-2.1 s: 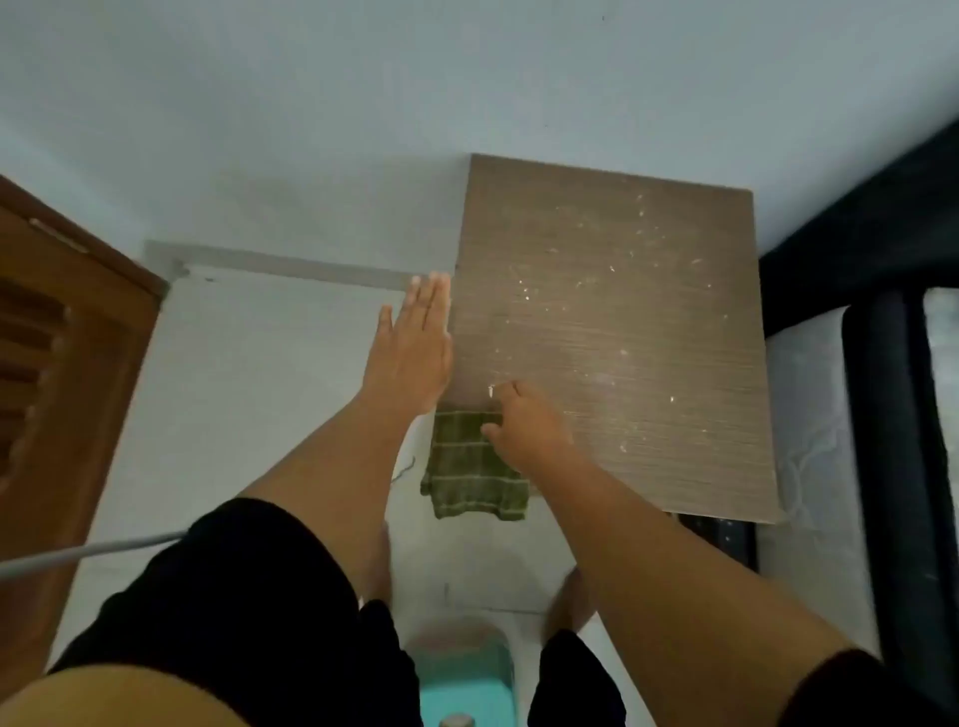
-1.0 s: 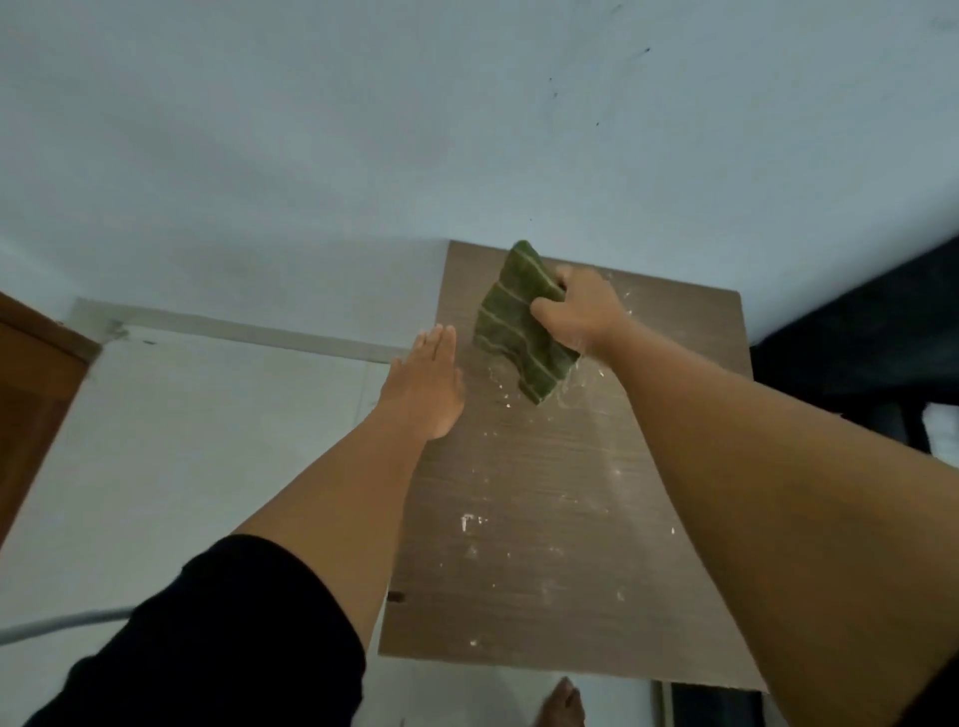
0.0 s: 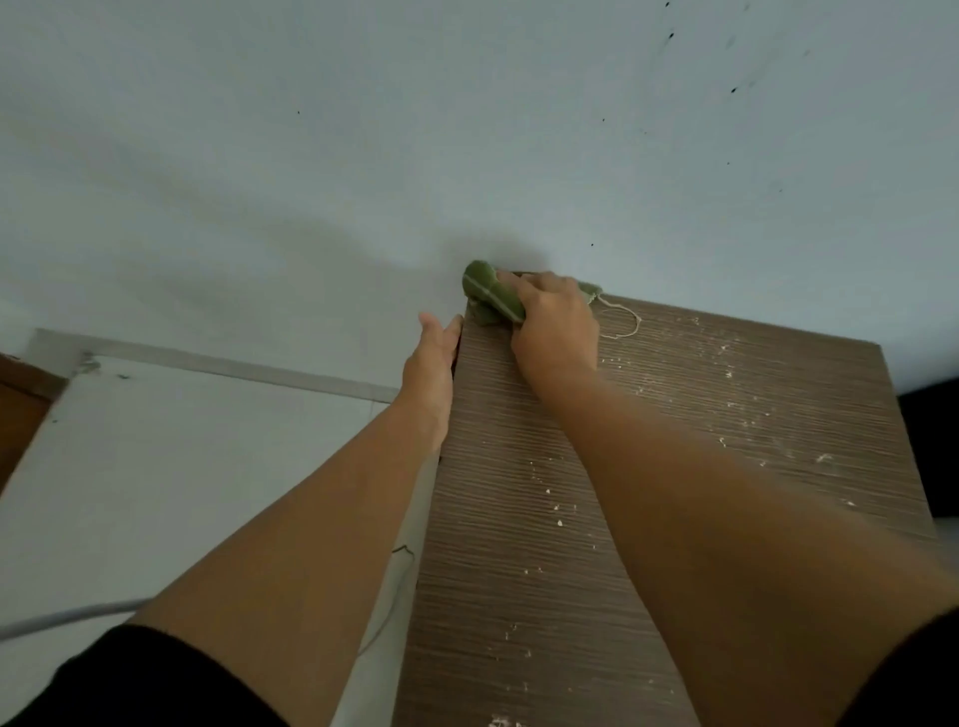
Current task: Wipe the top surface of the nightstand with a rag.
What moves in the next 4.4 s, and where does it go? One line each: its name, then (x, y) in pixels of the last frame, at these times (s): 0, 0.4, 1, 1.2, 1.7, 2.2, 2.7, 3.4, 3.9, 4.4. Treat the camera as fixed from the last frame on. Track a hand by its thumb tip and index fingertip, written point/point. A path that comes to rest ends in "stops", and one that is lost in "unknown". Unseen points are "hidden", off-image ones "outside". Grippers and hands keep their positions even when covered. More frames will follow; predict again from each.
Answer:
green striped rag: (503, 294) (486, 290) (454, 456) (442, 542) outside outside (599, 699) (605, 315) (574, 306) (571, 370)
left hand: (426, 306)/(487, 321) (414, 336)/(471, 350) (364, 434)/(442, 459) (348, 491)/(440, 522) (313, 677)/(431, 724) outside (440, 500)/(487, 511) (540, 393)/(521, 345) (526, 396)/(528, 318) (510, 413)/(518, 349)
right hand: (526, 307)/(504, 264) (509, 308)/(490, 264) (486, 470)/(451, 414) (482, 550)/(442, 484) outside outside (647, 665)/(582, 627) (644, 326)/(593, 290) (603, 316)/(577, 277) (598, 381)/(563, 335)

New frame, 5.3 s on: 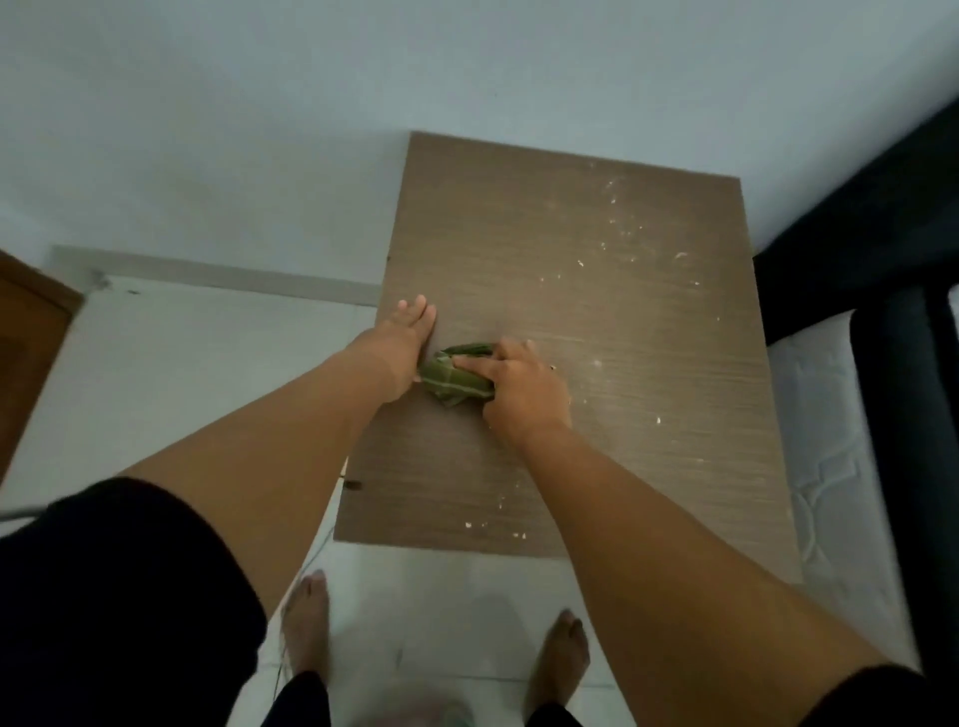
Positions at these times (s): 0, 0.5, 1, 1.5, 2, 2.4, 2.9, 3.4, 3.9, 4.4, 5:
green striped rag: (458, 376) (444, 532) (477, 550) (574, 213) (565, 141) (547, 158) (548, 176) (541, 262) (532, 385) (535, 536) (574, 494)
left hand: (410, 364)/(428, 293) (419, 452)/(419, 366) (437, 441)/(430, 365) (499, 276)/(487, 215) (517, 264)/(508, 191) (510, 271)/(509, 188) (506, 272)/(499, 187) (486, 295)/(493, 233) (481, 361)/(490, 297) (491, 433)/(497, 353) (498, 402)/(505, 336)
right hand: (486, 381)/(454, 344) (471, 535)/(433, 501) (513, 561)/(476, 535) (604, 241)/(573, 219) (590, 154)/(562, 123) (576, 168)/(551, 141) (570, 192)/(544, 161) (566, 272)/(538, 245) (562, 396)/(527, 362) (554, 541)/(522, 513) (603, 500)/(572, 482)

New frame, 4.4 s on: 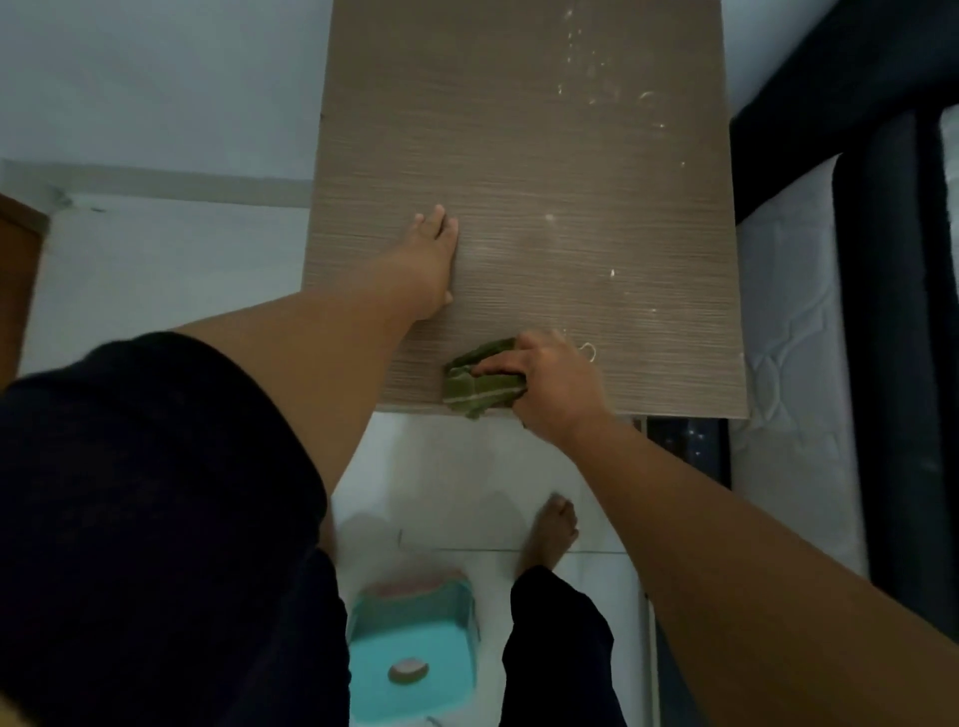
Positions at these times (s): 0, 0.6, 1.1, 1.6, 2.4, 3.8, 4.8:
green striped rag: (484, 381) (517, 335) (593, 38) outside (549, 28) (547, 310) (588, 348)
left hand: (442, 292)/(444, 208) (446, 257)/(451, 189) (510, 136)/(501, 73) (520, 124)/(511, 23) (524, 119)/(507, 22) (501, 244)/(504, 170) (541, 258)/(537, 187)
right hand: (501, 383)/(471, 360) (544, 337)/(517, 325) (620, 64)/(597, 49) outside (577, 30)/(563, 2) (578, 316)/(546, 278) (608, 352)/(597, 346)

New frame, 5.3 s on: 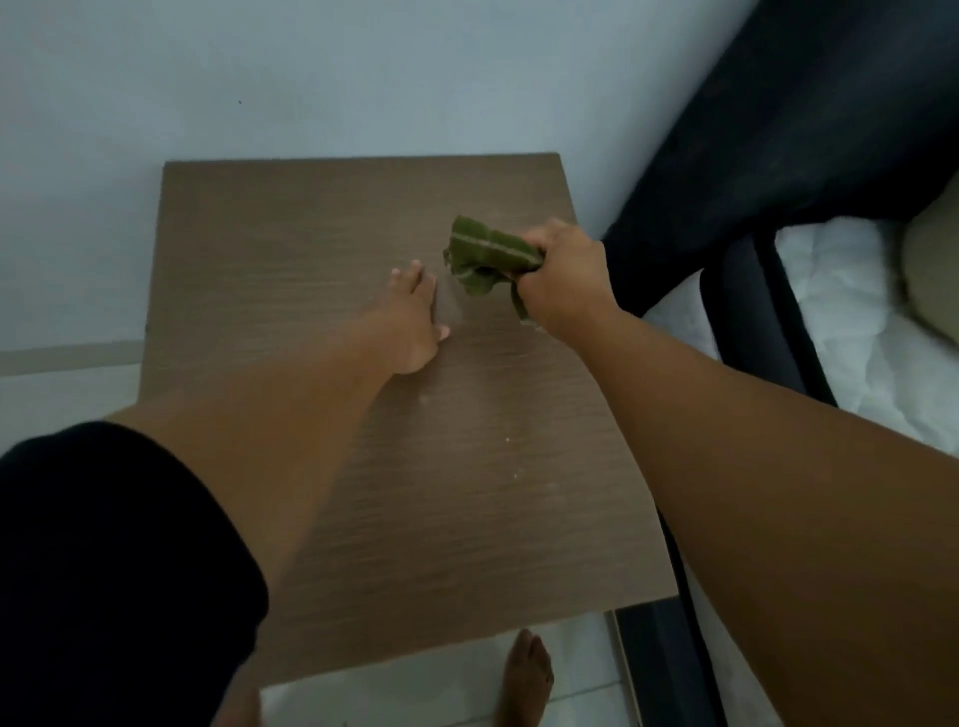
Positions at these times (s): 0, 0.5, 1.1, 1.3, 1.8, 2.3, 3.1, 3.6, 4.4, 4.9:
green striped rag: (491, 256) (471, 159) (461, 160) (462, 182) (474, 268) (493, 365) (537, 586) (568, 604) (573, 171) (526, 135)
left hand: (442, 323)/(425, 264) (440, 297)/(414, 196) (433, 302)/(412, 197) (434, 301)/(411, 197) (430, 297)/(410, 225) (425, 374)/(413, 294) (447, 502)/(438, 394) (469, 477)/(436, 403) (482, 328)/(464, 236) (482, 317)/(471, 207)
right hand: (524, 274)/(495, 258) (512, 171)/(473, 144) (498, 164)/(465, 141) (495, 182)/(471, 164) (506, 267)/(476, 245) (532, 367)/(491, 339) (579, 579)/(532, 555) (590, 620)/(573, 601) (590, 193)/(570, 171) (559, 150)/(533, 120)

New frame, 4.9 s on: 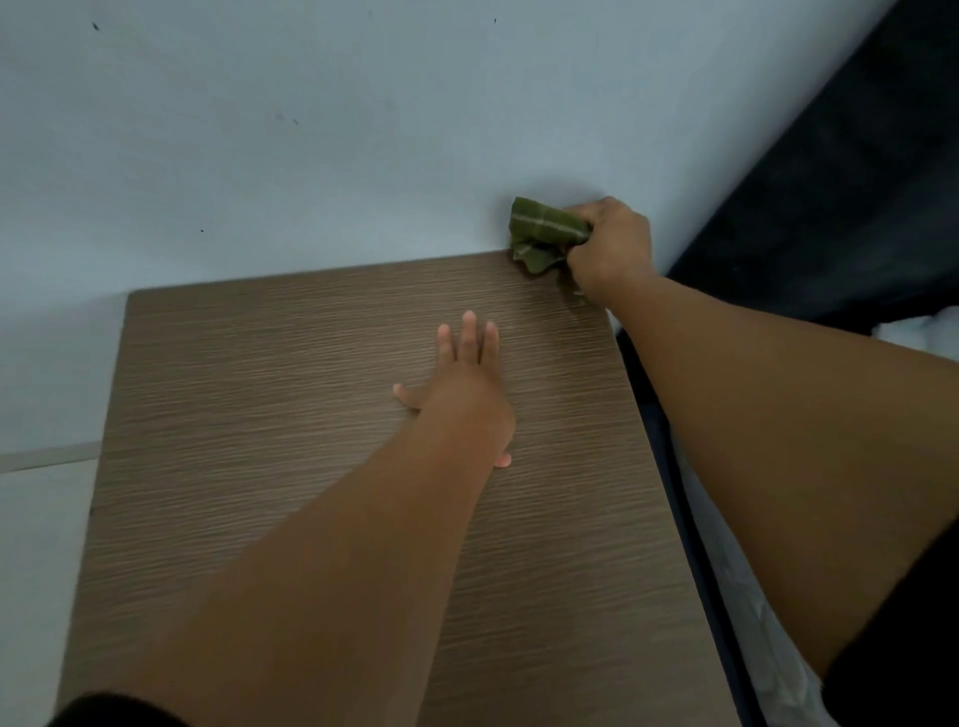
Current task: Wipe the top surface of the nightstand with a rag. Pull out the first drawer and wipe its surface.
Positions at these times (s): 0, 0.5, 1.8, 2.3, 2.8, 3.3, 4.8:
green striped rag: (545, 235) (545, 290) outside outside outside (798, 717) outside
left hand: (500, 461)/(482, 323) (499, 461)/(482, 322) (559, 677)/(537, 524) outside/(568, 569) (659, 721)/(668, 595) (702, 679)/(714, 560) outside
right hand: (587, 252)/(553, 217) (583, 298)/(546, 269) outside outside outside/(823, 726) outside/(773, 717) outside

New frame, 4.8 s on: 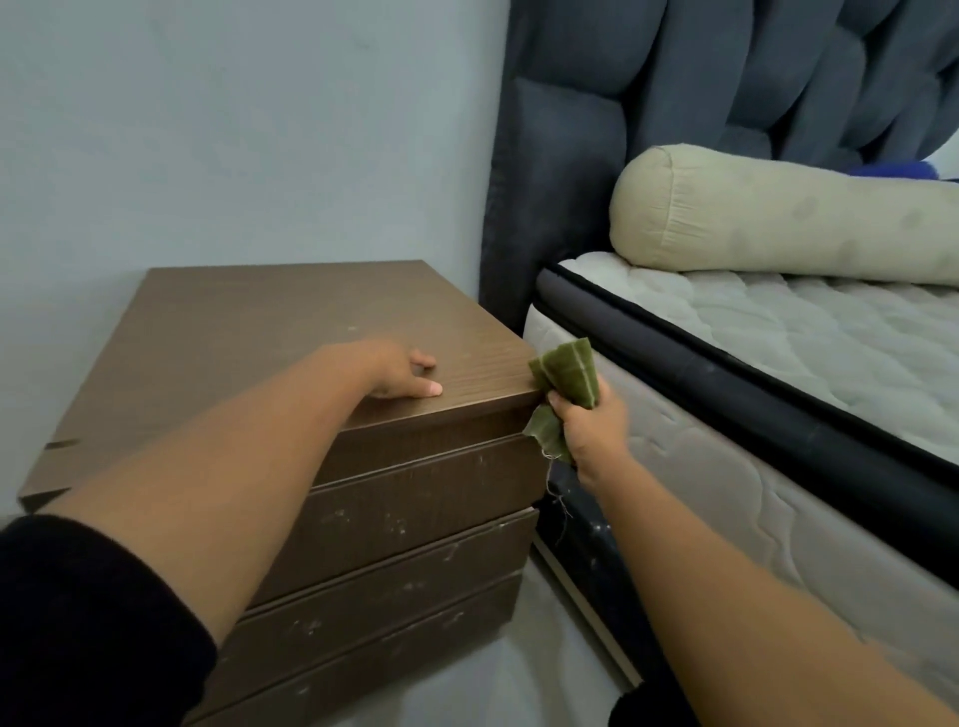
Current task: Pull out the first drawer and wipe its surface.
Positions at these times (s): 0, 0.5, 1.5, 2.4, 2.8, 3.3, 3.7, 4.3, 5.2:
green striped rag: (562, 388) (450, 415) (42, 529) (202, 547) (196, 548) (264, 588) (265, 609) (178, 545) (259, 572)
brown wooden top drawer: (402, 514) (402, 514) (402, 514) (402, 514) (402, 514) (387, 516) (391, 525) (390, 563) (408, 551)
left hand: (442, 387)/(432, 359) (295, 408)/(296, 376) (83, 443)/(121, 418) (5, 450)/(40, 423) (73, 564)/(65, 545) (57, 581)/(86, 529) (49, 603)/(83, 556) (39, 648)/(50, 585) (130, 610)/(147, 565)
right hand: (541, 395)/(551, 373) (442, 411)/(449, 401) (85, 560)/(47, 526) (248, 555)/(222, 515) (244, 555)/(214, 508) (287, 557)/(273, 479) (287, 576)/(272, 500) (208, 534)/(137, 495) (268, 594)/(215, 536)

